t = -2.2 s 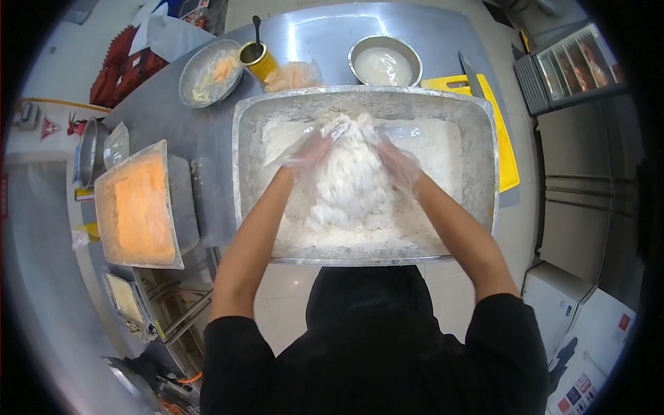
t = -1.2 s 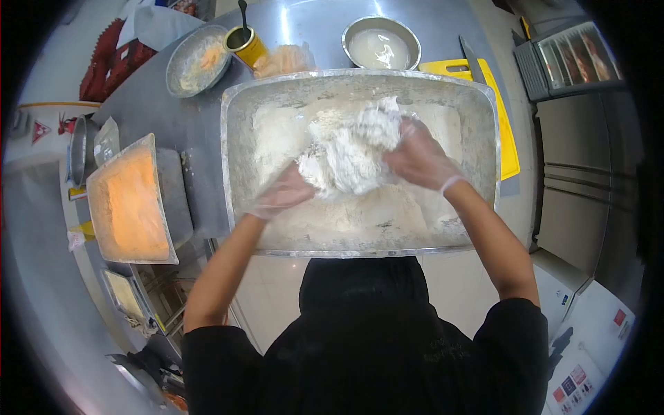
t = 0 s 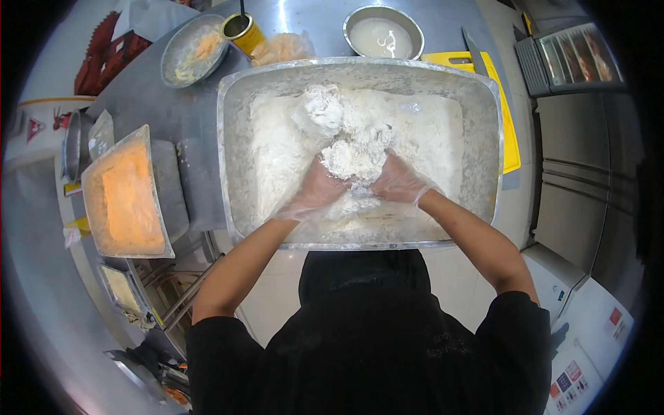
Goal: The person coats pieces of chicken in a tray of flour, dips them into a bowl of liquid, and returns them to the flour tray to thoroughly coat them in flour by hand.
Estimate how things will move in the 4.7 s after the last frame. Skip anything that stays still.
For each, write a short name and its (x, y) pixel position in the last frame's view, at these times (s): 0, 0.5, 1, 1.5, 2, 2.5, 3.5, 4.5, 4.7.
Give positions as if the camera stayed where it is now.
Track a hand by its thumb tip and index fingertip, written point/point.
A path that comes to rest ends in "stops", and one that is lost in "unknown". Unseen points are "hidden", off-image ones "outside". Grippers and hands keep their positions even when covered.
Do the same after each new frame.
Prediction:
flour-coated chicken pieces: (351, 154) (345, 153) (348, 151) (352, 178) (370, 154) (346, 156) (345, 171) (345, 155) (346, 169)
left hand: (360, 177)/(359, 150) (273, 120)/(260, 119) (327, 110)/(322, 107) (311, 219)/(303, 205) (363, 181)/(349, 148) (274, 128)/(275, 122) (317, 183)/(313, 175) (309, 113)/(305, 113) (311, 126)/(309, 126)
right hand: (356, 183)/(345, 157) (420, 117)/(428, 115) (360, 115)/(349, 109) (403, 177)/(395, 178) (388, 154)/(383, 136) (417, 107)/(420, 99) (401, 177)/(393, 166) (374, 120)/(371, 105) (373, 131)/(370, 121)

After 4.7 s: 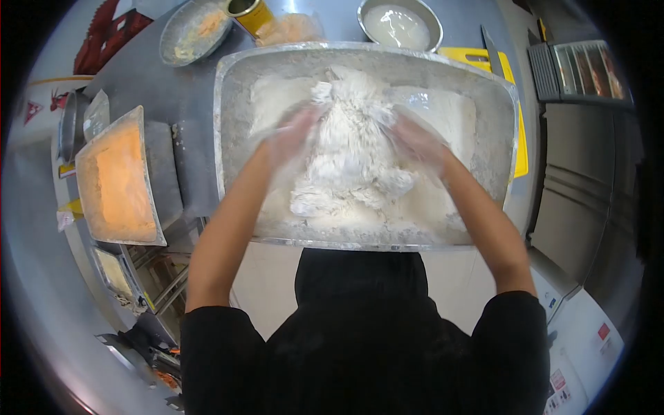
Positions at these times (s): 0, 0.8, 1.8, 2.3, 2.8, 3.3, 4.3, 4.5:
flour-coated chicken pieces: (351, 161) (357, 145) (357, 157) (348, 152) (342, 146) (352, 153) (359, 131) (323, 148)
left hand: (316, 114)/(314, 112) (358, 156)/(353, 137) (258, 141)/(269, 127) (341, 162)/(334, 136) (269, 109)/(279, 111) (308, 124)/(304, 124) (288, 152)/(290, 117) (288, 193)/(283, 179)
right hand: (382, 124)/(379, 112) (380, 170)/(376, 149) (428, 135)/(421, 118) (369, 149)/(361, 132) (398, 128)/(396, 97) (407, 130)/(400, 115) (394, 159)/(401, 114) (432, 187)/(436, 156)

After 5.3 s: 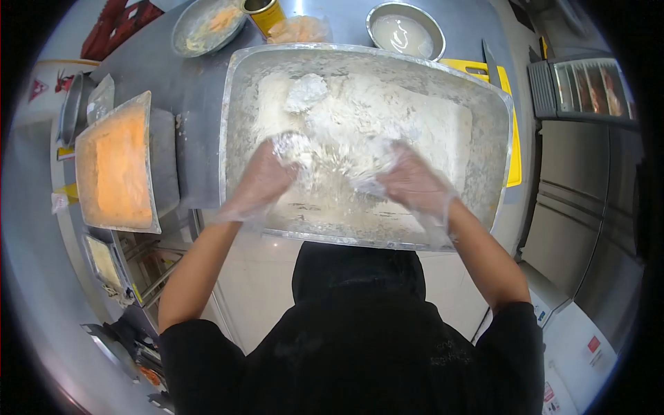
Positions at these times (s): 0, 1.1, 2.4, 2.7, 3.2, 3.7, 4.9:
flour-coated chicken pieces: (332, 154) (355, 159) (347, 152) (350, 145) (352, 167) (345, 151) (366, 125)
left hand: (301, 164)/(299, 139) (363, 172)/(364, 135) (315, 96)/(300, 106) (314, 128)/(300, 127) (337, 162)/(331, 146) (287, 98)/(289, 96) (355, 137)/(347, 113)
right hand: (365, 181)/(371, 158) (371, 190)/(377, 184) (403, 100)/(403, 97) (401, 131)/(399, 118) (378, 150)/(380, 141) (398, 111)/(400, 105) (376, 147)/(385, 130)

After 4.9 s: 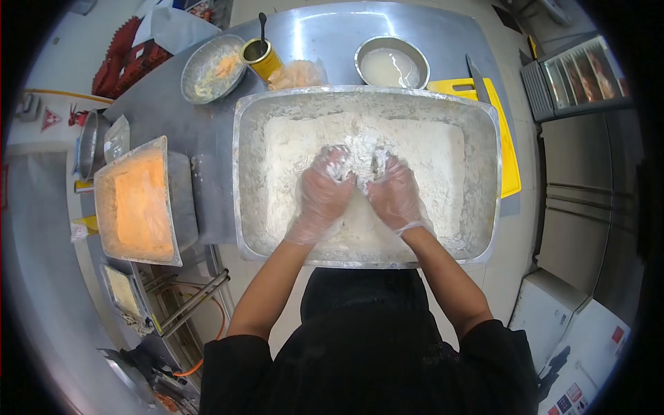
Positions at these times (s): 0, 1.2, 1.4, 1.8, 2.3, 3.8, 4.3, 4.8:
flour-coated chicken pieces: (358, 161) (385, 186) (384, 174) (373, 201) (363, 184) (341, 188) stops
left hand: (350, 172)/(341, 152) (369, 181)/(369, 151) (372, 173)/(364, 144) (366, 141)/(362, 116) (350, 124)/(336, 138) (320, 195)/(309, 148) (298, 189)/(293, 166) (288, 194)/(281, 174)
right hand: (369, 180)/(376, 163) (402, 199)/(394, 177) (397, 191)/(399, 171) (433, 169)/(438, 149) (391, 140)/(400, 128) (415, 163)/(411, 141) (376, 178)/(375, 165) (408, 151)/(407, 136)

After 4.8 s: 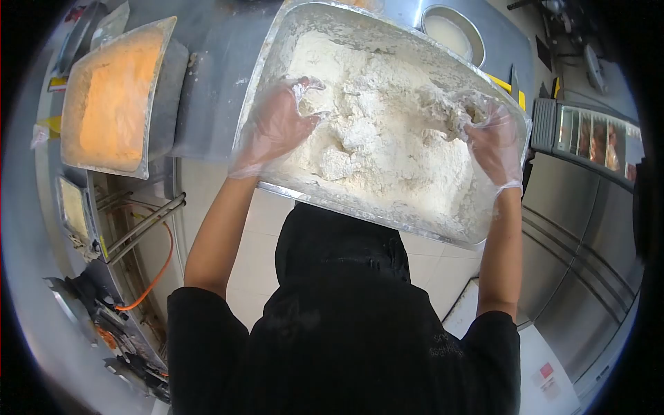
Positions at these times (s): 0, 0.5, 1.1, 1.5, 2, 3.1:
left hand: (319, 114)/(317, 89) (305, 121)/(300, 108) (324, 113)/(322, 100) (317, 107)/(313, 95) (312, 112)/(304, 89) (309, 119)/(298, 93)
right hand: (467, 121)/(471, 107) (488, 148)/(496, 135) (430, 141)/(434, 133) (390, 128)/(393, 119) (391, 119)/(390, 106) (460, 99)/(459, 92)

